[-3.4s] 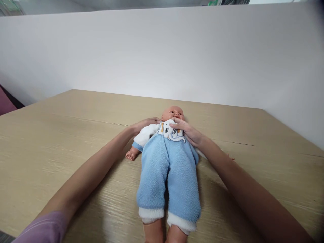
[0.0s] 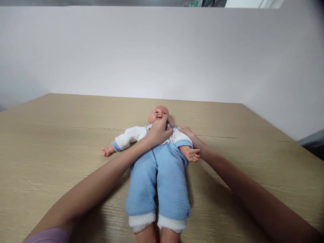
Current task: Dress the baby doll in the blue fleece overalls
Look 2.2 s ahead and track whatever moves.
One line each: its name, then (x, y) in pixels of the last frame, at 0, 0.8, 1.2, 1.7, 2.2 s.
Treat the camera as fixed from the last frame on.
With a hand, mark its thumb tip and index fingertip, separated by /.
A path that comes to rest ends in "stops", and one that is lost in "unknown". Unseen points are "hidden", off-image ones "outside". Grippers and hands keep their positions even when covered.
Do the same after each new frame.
left hand: (170, 129)/(172, 126) (175, 128)/(173, 126) (140, 144)/(139, 140) (137, 141)/(138, 146) (136, 140)/(136, 138)
right hand: (176, 126)/(174, 129) (204, 150)/(203, 142) (182, 157)/(179, 149) (182, 146)/(179, 148) (185, 154)/(186, 150)

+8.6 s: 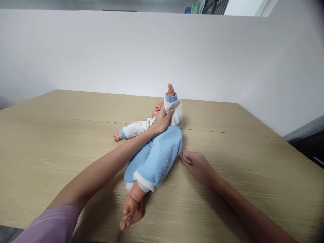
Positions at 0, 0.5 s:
left hand: (174, 109)/(174, 105) (181, 115)/(180, 114)
right hand: (181, 158)/(192, 163) (187, 151)/(196, 155)

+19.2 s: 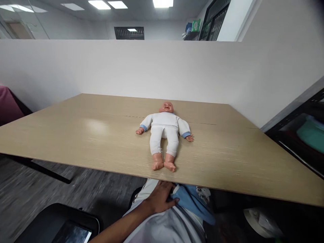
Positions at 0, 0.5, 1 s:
blue fleece overalls: (192, 202) (195, 209) (194, 195)
left hand: (177, 202)/(176, 191) (200, 240)/(189, 232) (180, 201)/(188, 172)

